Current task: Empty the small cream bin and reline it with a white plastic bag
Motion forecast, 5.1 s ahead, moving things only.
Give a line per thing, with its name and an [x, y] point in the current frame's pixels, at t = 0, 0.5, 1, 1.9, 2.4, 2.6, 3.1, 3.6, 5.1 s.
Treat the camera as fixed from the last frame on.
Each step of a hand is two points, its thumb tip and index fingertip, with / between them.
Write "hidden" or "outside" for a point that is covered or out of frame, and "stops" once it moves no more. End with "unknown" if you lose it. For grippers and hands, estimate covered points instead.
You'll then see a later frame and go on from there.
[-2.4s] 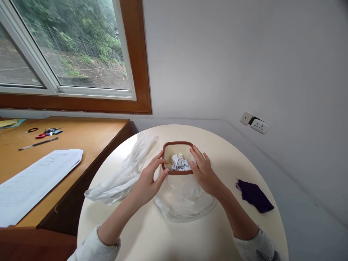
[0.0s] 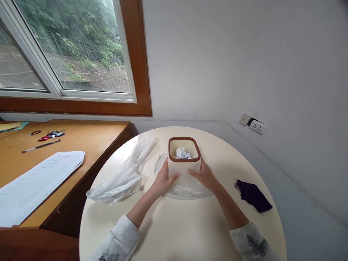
small cream bin: [184, 164] [184, 165] [183, 166] [173, 152] [168, 145] [168, 146] [167, 139] stops
brown bin rim ring: [184, 149] [184, 150] [183, 151] [173, 139] [168, 134] [167, 134] [166, 128] stops
white bin liner with crumpled paper: [184, 175] [184, 176] [183, 176] [175, 161] [170, 154] [171, 154] [170, 148] stops
purple cloth: [254, 196] [254, 196] [254, 196] [254, 196] [252, 194] [242, 192] [177, 188] [157, 178] [157, 178]

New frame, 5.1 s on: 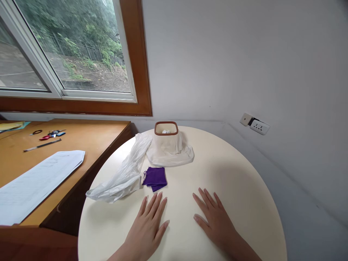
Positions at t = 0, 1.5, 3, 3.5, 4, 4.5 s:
small cream bin: [166, 138] [164, 138] [177, 181] [179, 182] stops
brown bin rim ring: [166, 128] [164, 129] [178, 167] [179, 167] [178, 167] [182, 167]
white bin liner with crumpled paper: [169, 149] [166, 149] [181, 198] [181, 199] stops
purple cloth: [156, 178] [152, 176] [146, 178] stops
left hand: [165, 224]/[169, 200] [165, 187]/[167, 180] [177, 195]/[161, 157] stops

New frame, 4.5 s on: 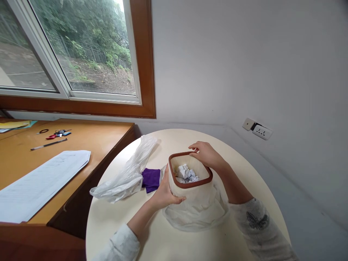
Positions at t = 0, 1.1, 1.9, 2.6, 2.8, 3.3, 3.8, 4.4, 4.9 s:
small cream bin: [189, 183] hidden [191, 166] [195, 166] stops
brown bin rim ring: [190, 169] [211, 161] [228, 248] [219, 243] stops
white bin liner with crumpled paper: [192, 199] hidden [193, 178] [192, 176] [191, 175] [191, 166] [195, 156] [197, 147] [198, 133]
right hand: [192, 153]/[189, 150] [216, 150]/[216, 158] [227, 218]/[227, 228] [219, 178]/[220, 183] [210, 169]/[210, 167] [210, 153]/[209, 155] [227, 144]/[225, 141] [246, 143]/[242, 139] [248, 121]/[250, 123]

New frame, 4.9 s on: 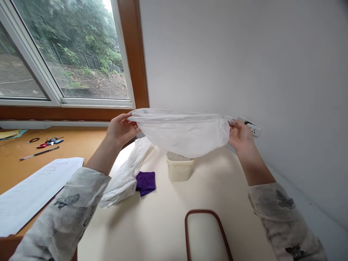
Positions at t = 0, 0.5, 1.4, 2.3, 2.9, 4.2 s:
small cream bin: [181, 167] [181, 167] [176, 170] [176, 170] [168, 170] [164, 172]
white bin liner with crumpled paper: [182, 134] [171, 130] [165, 132] [155, 133] [171, 132] [173, 150]
left hand: [132, 115]/[131, 116] [153, 103]/[163, 101] [156, 103]/[155, 101] [137, 104]/[142, 107] [151, 105]/[159, 105] [166, 147]/[169, 149]
right hand: [230, 120]/[232, 122] [184, 99]/[178, 99] [174, 141]/[169, 134] [171, 135]/[164, 135] unknown

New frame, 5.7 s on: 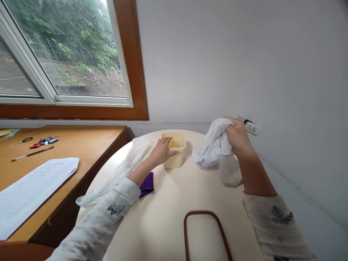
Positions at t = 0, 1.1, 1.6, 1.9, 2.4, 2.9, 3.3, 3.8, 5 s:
white bin liner with crumpled paper: [215, 148] [182, 178] [177, 196] [180, 187] [172, 201] [174, 195] [173, 192] [174, 190] [172, 178]
left hand: [178, 151]/[173, 138] [177, 172]/[183, 177] [184, 166]/[185, 158] [178, 162]/[186, 162] [175, 176]/[173, 186] [179, 182]/[180, 177] [180, 178]/[178, 180] [167, 180]/[174, 179] [177, 178]/[175, 178]
right hand: [223, 129]/[225, 130] [196, 167]/[199, 170] [167, 197]/[166, 197] [158, 203]/[154, 198] [177, 182]/[179, 180] [185, 178]/[184, 174] [182, 173]/[179, 165] [169, 180]/[173, 180] [180, 172]/[177, 173]

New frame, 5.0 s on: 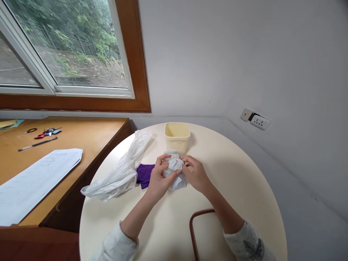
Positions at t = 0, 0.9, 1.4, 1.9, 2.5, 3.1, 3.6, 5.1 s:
white bin liner with crumpled paper: [175, 171] [179, 181] [180, 181] [175, 180] [178, 173] [182, 182] [179, 188] [178, 192]
left hand: [180, 171]/[179, 171] [176, 172]/[172, 179] [172, 171]/[173, 176] [164, 168]/[165, 169] [176, 154]/[182, 158] [191, 184]/[181, 151] [185, 180]/[187, 174] [171, 166]/[173, 169]
right hand: [183, 165]/[180, 166] [188, 164]/[186, 168] [187, 165]/[187, 171] [188, 166]/[185, 162] [178, 169]/[176, 166] [182, 157]/[180, 161] [192, 150]/[188, 151] [179, 171]/[174, 168]

